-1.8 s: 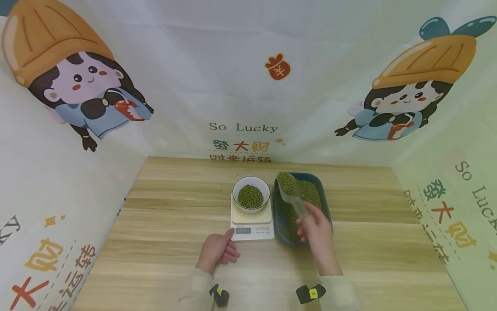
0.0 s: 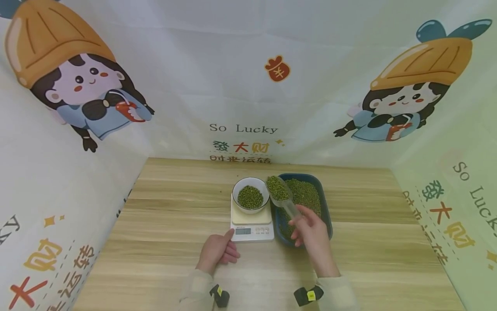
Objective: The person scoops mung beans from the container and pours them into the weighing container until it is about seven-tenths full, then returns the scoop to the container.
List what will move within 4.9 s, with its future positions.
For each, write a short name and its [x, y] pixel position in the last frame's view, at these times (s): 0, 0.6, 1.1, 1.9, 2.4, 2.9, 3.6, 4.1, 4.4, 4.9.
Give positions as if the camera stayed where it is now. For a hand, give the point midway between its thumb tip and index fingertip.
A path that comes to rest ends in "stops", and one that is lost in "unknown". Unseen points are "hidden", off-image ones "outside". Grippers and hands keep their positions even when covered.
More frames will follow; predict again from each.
clear plastic scoop: [282, 194] [281, 194] [283, 192] [287, 190] [276, 194] [272, 197] stops

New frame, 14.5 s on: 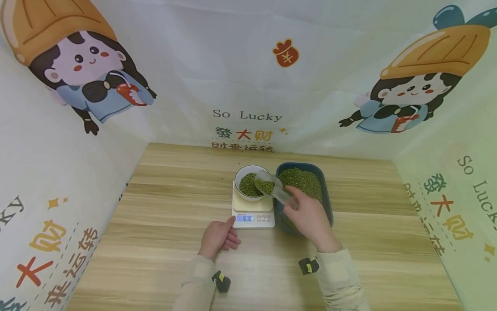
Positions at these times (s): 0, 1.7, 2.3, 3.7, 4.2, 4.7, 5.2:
clear plastic scoop: [270, 187] [267, 186] [267, 184] [267, 182] [279, 180] [319, 208] [319, 215]
right hand: [278, 192] [274, 195] [273, 193] [272, 195] [286, 188] [326, 202] [329, 207]

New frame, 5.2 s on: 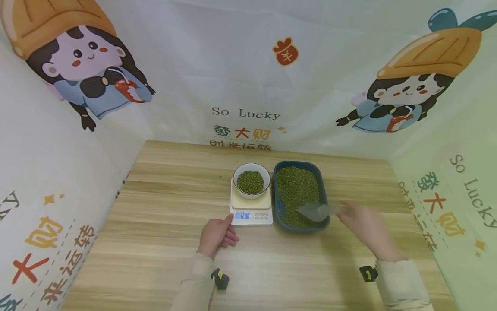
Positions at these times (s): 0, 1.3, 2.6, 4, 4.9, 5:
clear plastic scoop: [317, 212] [298, 190] [293, 183] [297, 180] [280, 176] [278, 176]
right hand: [327, 204] [301, 195] [292, 196] [297, 194] [283, 190] [282, 190]

